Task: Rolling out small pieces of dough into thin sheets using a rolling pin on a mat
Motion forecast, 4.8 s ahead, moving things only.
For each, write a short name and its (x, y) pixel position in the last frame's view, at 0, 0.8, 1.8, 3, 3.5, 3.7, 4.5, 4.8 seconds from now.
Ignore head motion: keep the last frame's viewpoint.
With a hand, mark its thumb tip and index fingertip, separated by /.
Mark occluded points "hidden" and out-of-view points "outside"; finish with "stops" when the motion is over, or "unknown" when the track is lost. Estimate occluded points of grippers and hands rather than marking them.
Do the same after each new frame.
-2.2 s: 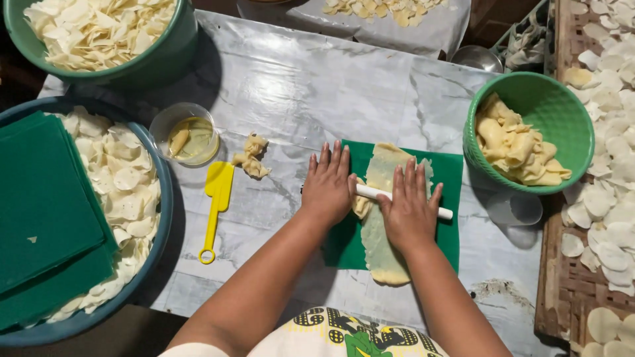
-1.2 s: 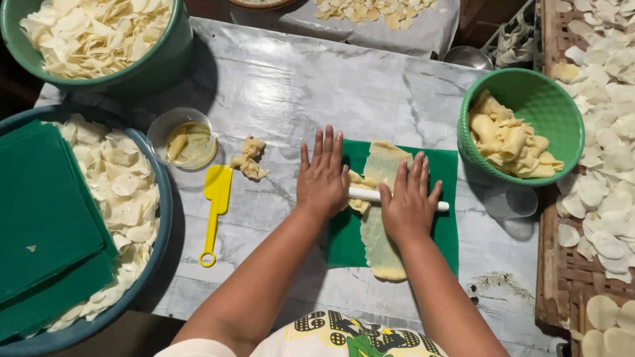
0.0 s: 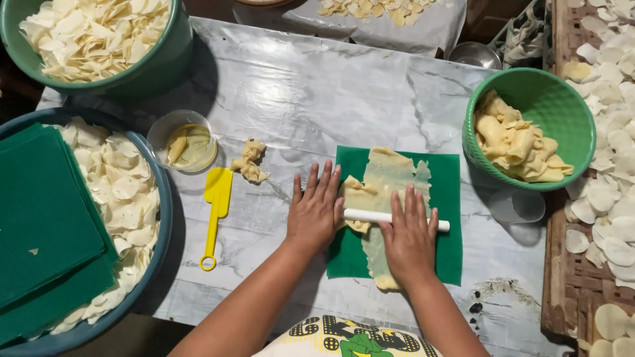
white rolling pin: (380, 217) (376, 189) (369, 211) (370, 203) (367, 193) (367, 180) (370, 216) (363, 218)
left hand: (344, 200)/(339, 167) (348, 147)/(334, 117) (340, 191)/(335, 165) (334, 167)/(323, 141) (332, 178)/(319, 152) (336, 145)/(322, 118) (318, 206)/(327, 196) (319, 198)/(311, 174)
right hand: (380, 223)/(394, 194) (376, 170)/(401, 139) (384, 214)/(393, 192) (377, 183)/(394, 158) (374, 192)/(388, 164) (374, 156)/(388, 130) (394, 230)/(381, 211) (375, 226)/(375, 201)

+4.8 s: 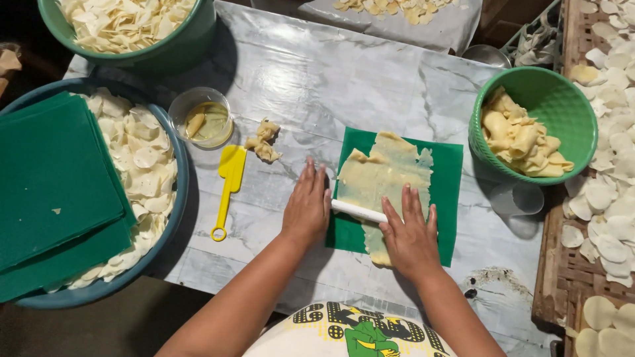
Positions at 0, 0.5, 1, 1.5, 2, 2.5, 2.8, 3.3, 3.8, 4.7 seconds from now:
white rolling pin: (370, 214) (369, 199) (366, 206) (370, 200) (368, 225) (363, 230) (361, 231) (369, 181) (379, 158) (380, 162)
left hand: (328, 191)/(322, 167) (346, 162)/(332, 135) (337, 183)/(329, 156) (338, 159)/(325, 133) (329, 212)/(322, 186) (325, 227)/(331, 208) (326, 231)/(325, 211) (333, 175)/(336, 163) (362, 117)/(352, 92) (345, 152)/(344, 125)
right hand: (382, 223)/(383, 199) (386, 180)/(399, 156) (376, 205)/(396, 179) (392, 175)/(405, 156) (379, 231)/(395, 205) (400, 248)/(390, 231) (395, 243)/(394, 230) (386, 199)/(396, 175) (391, 128)/(409, 110) (390, 178)/(385, 154)

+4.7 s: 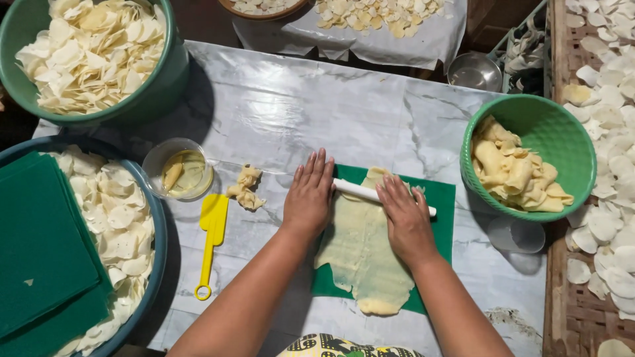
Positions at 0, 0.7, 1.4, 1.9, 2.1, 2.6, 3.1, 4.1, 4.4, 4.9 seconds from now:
white rolling pin: (371, 194) (367, 192) (366, 186) (370, 172) (367, 177) (359, 190) (361, 173) (374, 274) (369, 289) (360, 249)
left hand: (335, 185)/(332, 159) (337, 170)/(330, 141) (338, 176)/(331, 151) (346, 135)/(334, 108) (345, 137)/(332, 110) (328, 177)/(322, 150) (343, 154)/(336, 133) (359, 248)/(351, 215) (347, 296)/(347, 263) (371, 287)/(375, 280)
right hand: (383, 209)/(375, 186) (372, 190)/(381, 164) (368, 158)/(391, 131) (376, 143)/(395, 120) (375, 150)/(403, 122) (370, 200)/(381, 180) (374, 187)/(377, 170) (383, 257)/(391, 229) (388, 300)/(382, 280) (382, 265)/(378, 250)

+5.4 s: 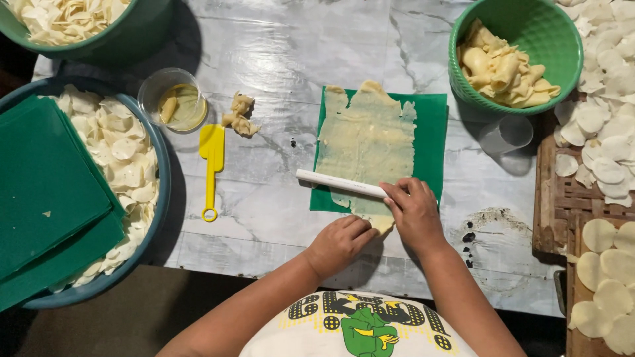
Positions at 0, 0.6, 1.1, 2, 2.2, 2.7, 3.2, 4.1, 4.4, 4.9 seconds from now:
white rolling pin: (362, 188) (369, 155) (374, 139) (360, 155) (358, 153) (358, 164) (355, 169) (351, 196) (350, 195) (350, 162)
small strip of dough: (382, 227) (308, 152) (316, 153) (330, 161) (330, 161) (330, 161) hidden hidden hidden hidden
left hand: (372, 236)/(375, 230) (309, 167)/(306, 155) (316, 154)/(314, 149) (331, 123)/(318, 97) (331, 115)/(314, 87) (328, 137)/(320, 110) (323, 156)/(314, 129) (319, 166)/(312, 132) (319, 150)/(306, 121) (317, 126)/(307, 96)
right hand: (386, 200)/(381, 187) (400, 179)/(393, 171) (397, 175)/(398, 161) (359, 130)/(373, 106) (358, 123)/(376, 95) (361, 156)/(375, 125) (363, 171)/(373, 145) (366, 185)/(382, 159) (358, 193)/(379, 174) (357, 171)/(364, 159)

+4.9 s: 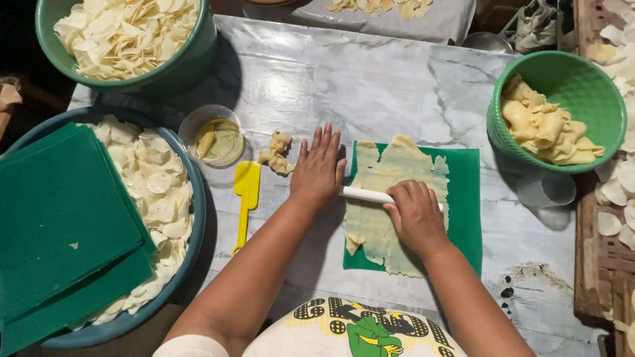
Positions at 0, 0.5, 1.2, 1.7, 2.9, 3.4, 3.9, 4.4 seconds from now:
white rolling pin: (376, 196) (379, 199) (379, 179) (377, 208) (375, 166) (382, 158) (370, 212) (365, 191)
left hand: (346, 161)/(338, 132) (347, 170)/(337, 138) (352, 146)/(345, 118) (339, 197)/(338, 171) (350, 140)/(338, 113) (340, 161)/(343, 146) (336, 218)/(339, 207) (336, 172)/(329, 147)
right hand: (383, 205)/(389, 194) (387, 208)/(382, 195) (380, 175)/(393, 151) (397, 220)/(388, 202) (374, 152)/(386, 125) (403, 171)/(404, 157) (399, 219)/(385, 200) (368, 172)/(376, 147)

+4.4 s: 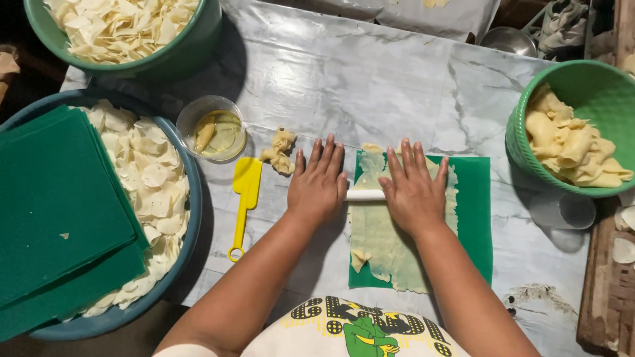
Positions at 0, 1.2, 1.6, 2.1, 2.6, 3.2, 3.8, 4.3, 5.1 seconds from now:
white rolling pin: (374, 195) (375, 179) (374, 204) (380, 231) (383, 251) (383, 228) (386, 231) (382, 228) (375, 258)
left hand: (346, 174)/(341, 146) (355, 151)/(341, 120) (350, 209)/(347, 183) (353, 212)/(345, 181) (364, 246)/(358, 208) (364, 198)/(351, 162) (366, 203)/(353, 171) (362, 193)/(352, 160) (329, 257)/(345, 244)
right hand: (379, 176)/(388, 150) (374, 159)/(388, 131) (392, 208)/(391, 194) (397, 222)/(406, 195) (395, 249)/(409, 219) (400, 219)/(404, 191) (402, 243)/(398, 230) (392, 220)/(413, 190) (395, 281)/(401, 250)

